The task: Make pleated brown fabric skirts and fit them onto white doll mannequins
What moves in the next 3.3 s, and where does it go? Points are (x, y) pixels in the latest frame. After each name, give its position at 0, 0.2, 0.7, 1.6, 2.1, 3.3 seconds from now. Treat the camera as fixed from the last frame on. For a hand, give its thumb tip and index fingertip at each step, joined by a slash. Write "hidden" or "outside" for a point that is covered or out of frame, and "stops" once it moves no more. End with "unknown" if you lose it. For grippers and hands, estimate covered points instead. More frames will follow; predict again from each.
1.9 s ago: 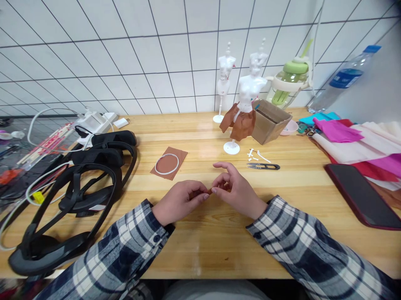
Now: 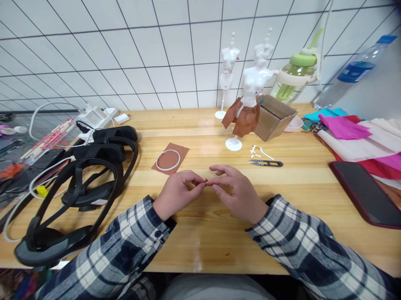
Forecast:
left hand: (205, 183)/(205, 185) (204, 185)/(205, 187) (207, 183)/(206, 186) (211, 188)/(209, 189) stops
right hand: (215, 186)/(206, 184) (215, 185)/(206, 185) (218, 183)/(209, 167) (213, 185)/(211, 184) (216, 186)/(215, 190) (221, 178)/(216, 180)

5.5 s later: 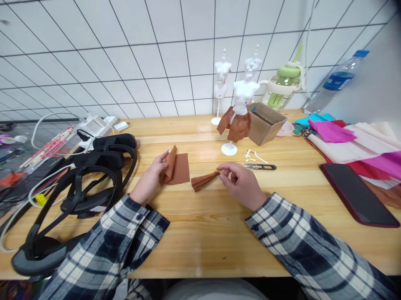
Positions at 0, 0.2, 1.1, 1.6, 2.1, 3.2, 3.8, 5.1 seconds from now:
pleated brown fabric piece: (204, 180) (204, 180) (222, 189) (216, 189) (209, 176) (212, 172) stops
thin white tape roll: (167, 160) (165, 162) (185, 177) (163, 160) (197, 178) (197, 178) (197, 179) (176, 163)
flat brown fabric square: (175, 167) (178, 167) (193, 173) (171, 161) stops
left hand: (170, 165)/(172, 155) (172, 164)/(167, 150) (190, 182)/(193, 159) (172, 166)/(161, 144) (197, 190)/(199, 162) (202, 196)/(210, 186) (202, 195)/(207, 191) (175, 168)/(182, 173)
right hand: (223, 176)/(218, 170) (222, 177)/(217, 171) (227, 181)/(217, 182) (224, 188)/(213, 188) (216, 184)/(210, 174) (210, 191)/(207, 182) (210, 189)/(212, 188) (216, 188)/(217, 193)

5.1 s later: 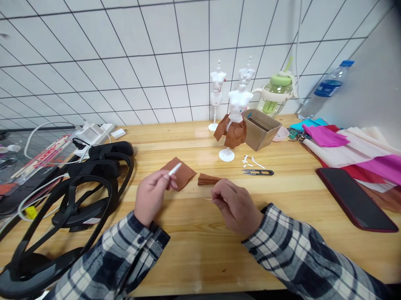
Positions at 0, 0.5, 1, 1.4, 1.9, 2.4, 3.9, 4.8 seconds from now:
thin white tape roll: (173, 172) (166, 172) stops
small white tape strip: (208, 199) (210, 195) (204, 197) (207, 200) (207, 193) (206, 195) (202, 200) (220, 183)
left hand: (172, 177)/(179, 181) (172, 179)/(172, 170) (202, 196)/(204, 197) (202, 199)/(202, 203) (196, 193)/(208, 193) (205, 199)/(209, 198) (201, 199)/(196, 208) (203, 202)/(207, 202)
right hand: (214, 196)/(215, 202) (213, 194)/(214, 197) (210, 196)/(210, 197) (213, 194)/(213, 193) (211, 194)/(208, 193) (210, 195)/(209, 198) (206, 200)/(203, 200) (222, 181)/(222, 183)

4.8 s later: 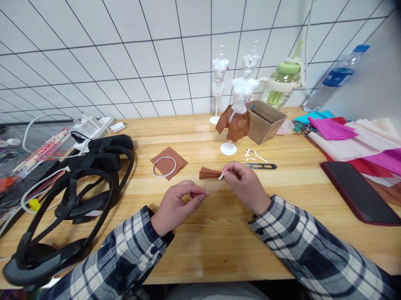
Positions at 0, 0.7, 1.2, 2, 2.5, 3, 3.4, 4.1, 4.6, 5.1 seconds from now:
pleated brown fabric piece: (212, 173) (212, 173) (212, 173) (212, 173) (212, 173) (199, 196) (201, 195) (203, 190) stops
small white tape strip: (221, 177) (247, 154) hidden hidden hidden hidden hidden hidden hidden hidden
left hand: (204, 195)/(208, 196) (199, 195)/(204, 196) (201, 197)/(208, 198) (204, 196)/(209, 185) (203, 195)/(207, 183) (208, 197)/(207, 186) (204, 194)/(205, 196) (204, 191)/(205, 192) (205, 192)/(205, 191) (204, 191)/(204, 194)
right hand: (224, 174)/(224, 177) (252, 154)/(249, 152) (211, 191)/(208, 188) (221, 184)/(218, 184) (229, 178)/(229, 147) (217, 190)/(208, 161) (214, 193)/(208, 162) (213, 191)/(212, 192) (212, 192)/(208, 192) (212, 195)/(205, 194)

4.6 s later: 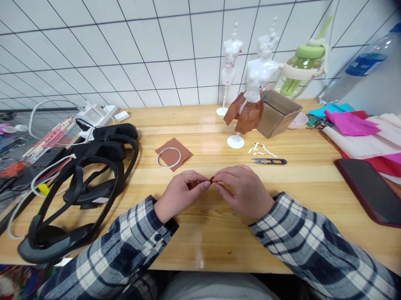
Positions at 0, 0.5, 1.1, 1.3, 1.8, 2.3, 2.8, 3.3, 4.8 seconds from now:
pleated brown fabric piece: (210, 180) (208, 181) (205, 179) (206, 179) (209, 185) (210, 182) (211, 183) (210, 182) (230, 158)
left hand: (211, 184)/(211, 183) (210, 183)/(209, 186) (205, 179)/(205, 185) (206, 180)/(207, 185) (211, 185)/(212, 187) (212, 185)/(214, 181) (211, 185)/(212, 183) (210, 185)/(213, 181) (220, 146)/(218, 138)
right hand: (218, 185)/(214, 184) (218, 188)/(211, 187) (221, 185)/(208, 180) (218, 185)/(213, 184) (217, 185)/(215, 182) (217, 186)/(213, 174) (214, 189)/(211, 175) (218, 181)/(217, 181) (246, 155)/(243, 152)

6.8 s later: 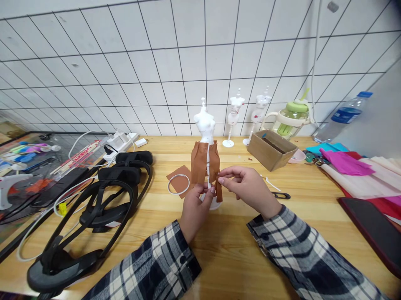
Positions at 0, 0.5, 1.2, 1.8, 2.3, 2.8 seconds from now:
pleated brown fabric piece: (219, 187) (224, 190) (223, 181) (225, 178) (231, 186) (227, 178)
white doll mannequin with brown skirt: (206, 152) (203, 151) (221, 155) (223, 155) (228, 157) (229, 158)
right hand: (218, 179)/(219, 178) (222, 184)/(224, 181) (236, 175)/(226, 175) (233, 173)/(229, 174) (236, 168)/(237, 166) (237, 165)/(237, 164)

